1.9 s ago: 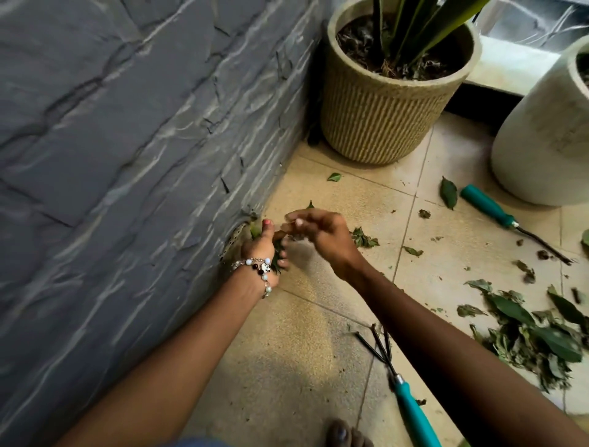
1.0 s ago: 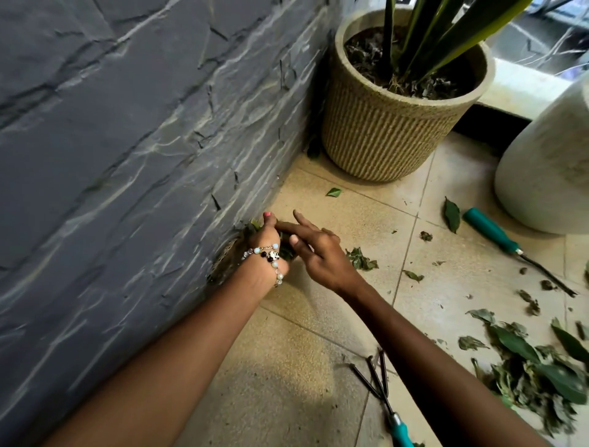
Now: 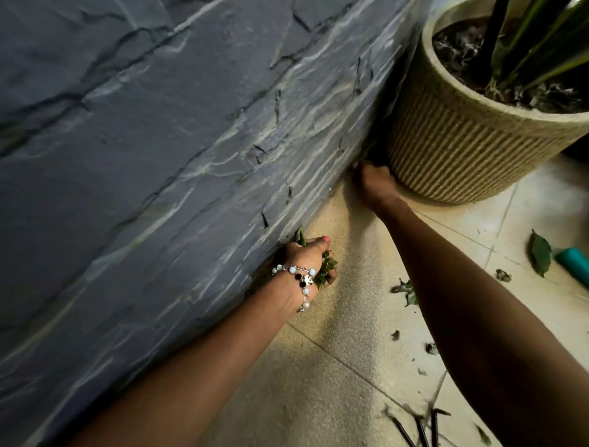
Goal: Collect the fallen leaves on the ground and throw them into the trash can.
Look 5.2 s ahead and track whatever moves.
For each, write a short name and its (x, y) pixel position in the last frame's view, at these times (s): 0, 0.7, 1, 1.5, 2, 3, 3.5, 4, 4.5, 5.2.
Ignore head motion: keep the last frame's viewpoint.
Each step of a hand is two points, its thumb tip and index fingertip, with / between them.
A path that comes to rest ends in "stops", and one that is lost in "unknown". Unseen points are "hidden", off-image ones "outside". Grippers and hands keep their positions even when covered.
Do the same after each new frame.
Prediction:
handful of green leaves: (322, 265) (382, 284) (370, 286) (356, 298) (388, 320) (417, 331) (411, 311) (403, 295) (415, 303) (491, 365)
left hand: (330, 243)/(328, 246) (381, 233)/(405, 264) (388, 255)/(391, 277) (372, 272)/(377, 293) (395, 278)/(404, 299) (435, 303)/(436, 317) (431, 283)/(429, 297) (420, 266)/(420, 279) (434, 277)/(433, 289) (525, 333)/(506, 346)
right hand: (359, 172)/(362, 170) (383, 281)/(382, 265) (441, 277)/(436, 272) (403, 337)/(392, 313) (407, 333)/(390, 312) (495, 348)/(485, 333) (511, 301)/(501, 284) (526, 264)/(520, 250) (518, 295)/(515, 280) (536, 410)/(520, 386)

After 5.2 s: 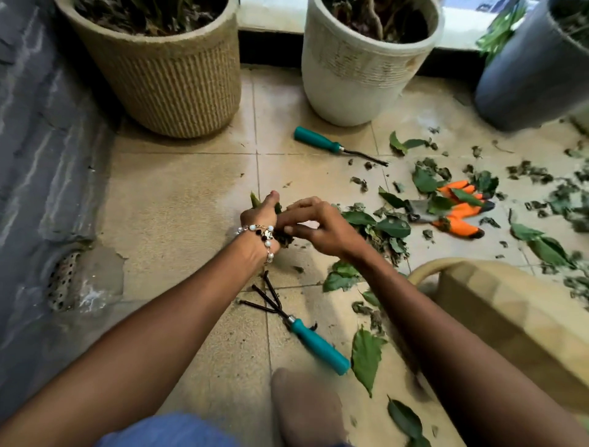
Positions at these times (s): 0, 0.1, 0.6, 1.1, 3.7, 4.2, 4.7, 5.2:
handful of green leaves: (276, 225) (279, 226) (290, 248) (280, 242) hidden hidden hidden hidden
pile of green and dried leaves: (379, 232) (379, 232) (379, 232) (368, 228) hidden hidden hidden hidden
cluster of green leaves: (341, 276) (341, 276) (338, 267) (332, 235) hidden hidden hidden hidden
left hand: (279, 192)/(278, 208) (282, 198)/(284, 211) (292, 218)/(295, 232) (284, 212)/(286, 226) unknown
right hand: (286, 229)/(276, 223) (313, 220)/(304, 212) (339, 275)/(339, 261) (312, 243)/(332, 201) unknown

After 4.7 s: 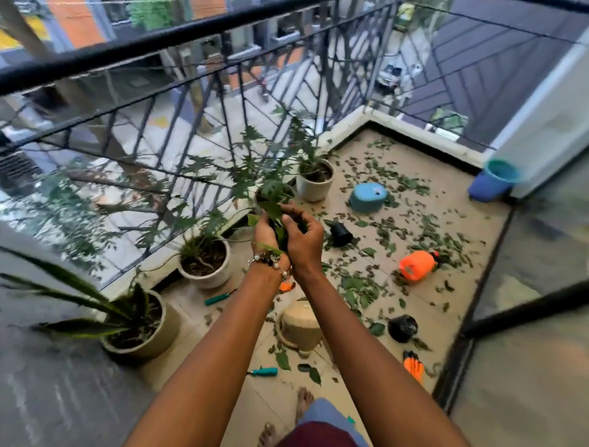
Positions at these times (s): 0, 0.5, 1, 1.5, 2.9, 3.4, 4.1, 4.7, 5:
handful of green leaves: (275, 221) (409, 206) (466, 163) (506, 103) (517, 162) (511, 173) hidden hidden hidden
left hand: (262, 210)/(284, 215) (403, 198)/(420, 203) (462, 156)/(476, 160) (513, 97)/(518, 95) (523, 152)/(526, 161) (508, 167)/(500, 173) outside outside (564, 175)/(561, 172)
right hand: (282, 216)/(278, 206) (421, 204)/(424, 195) (475, 161)/(478, 153) (510, 107)/(511, 103) (524, 164)/(522, 165) (532, 165)/(522, 169) outside (588, 145)/outside (527, 161)/(536, 160)

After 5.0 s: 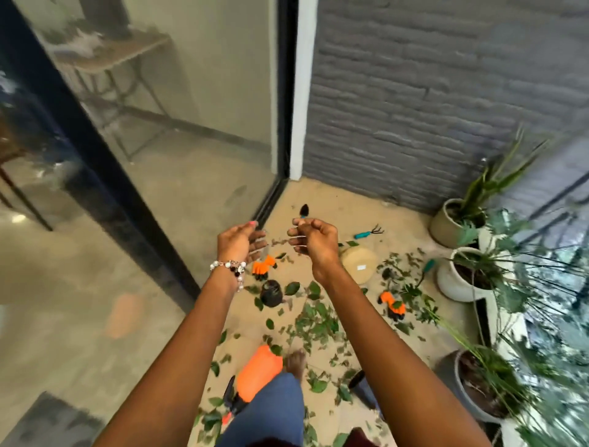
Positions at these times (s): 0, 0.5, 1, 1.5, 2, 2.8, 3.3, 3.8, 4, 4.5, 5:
left hand: (255, 225)/(258, 226) (311, 147)/(314, 147) (345, 111)/(348, 110) (403, 104)/(403, 103) (445, 124)/(445, 126) (424, 229)/(424, 228) (429, 240)/(429, 240) (429, 241)/(427, 243) (426, 242)/(427, 240) (424, 238)/(428, 240) (424, 238)/(429, 241)
right hand: (302, 224)/(293, 223) (358, 152)/(351, 148) (381, 122)/(377, 119) (430, 118)/(429, 115) (452, 140)/(451, 140) (419, 239)/(426, 245) (422, 248)/(423, 250) (426, 239)/(429, 238) (420, 257)/(425, 260) (421, 243)/(424, 243) (421, 238)/(425, 240)

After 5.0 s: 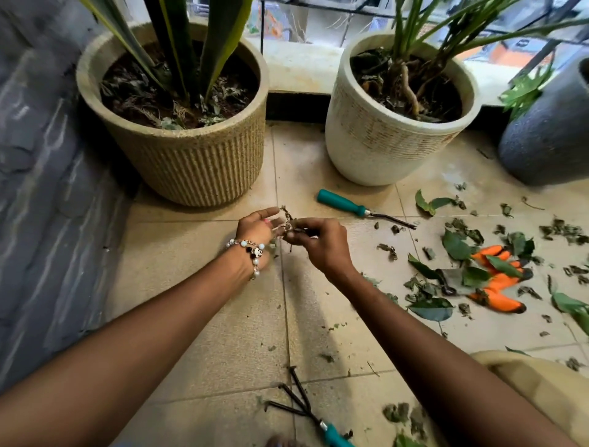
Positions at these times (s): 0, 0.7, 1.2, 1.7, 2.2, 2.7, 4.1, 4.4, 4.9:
handful of dried leaf scraps: (281, 230) (311, 250) (319, 262) (344, 270) (324, 267) (317, 262) (316, 252) (312, 254) (358, 274)
left hand: (270, 227)/(280, 211) (311, 240)/(318, 244) (316, 254)/(325, 262) (345, 247)/(355, 260) (327, 239)/(332, 250) (317, 239)/(321, 251) (319, 222)/(324, 238) (317, 224)/(321, 239) (360, 240)/(365, 262)
right hand: (290, 235)/(291, 223) (354, 259)/(354, 244) (336, 336)/(325, 316) (354, 265)/(363, 253) (345, 314)/(364, 293) (343, 284)/(339, 279) (386, 228)/(387, 218) (370, 244)/(374, 223) (370, 262)/(369, 250)

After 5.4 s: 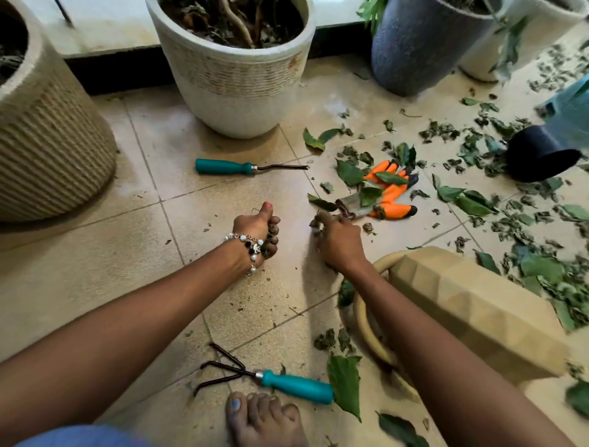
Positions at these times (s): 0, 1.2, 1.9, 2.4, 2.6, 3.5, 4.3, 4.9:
handful of dried leaf scraps: (269, 239) (270, 231) (289, 236) (293, 248) (291, 247) (286, 268) (296, 260) (317, 232)
left hand: (270, 203)/(278, 222) (259, 193)/(281, 213) (291, 205)/(288, 224) (302, 233)/(303, 235) (301, 235)/(304, 235) (299, 240)/(303, 250) (313, 236)/(301, 243) (349, 213)/(338, 219)
right hand: (321, 235)/(321, 218) (273, 215)/(269, 205) (300, 235)/(294, 213) (328, 261)/(323, 257) (330, 263)/(327, 259) (322, 281)/(319, 274) (320, 250)/(322, 219) (316, 303)/(316, 280)

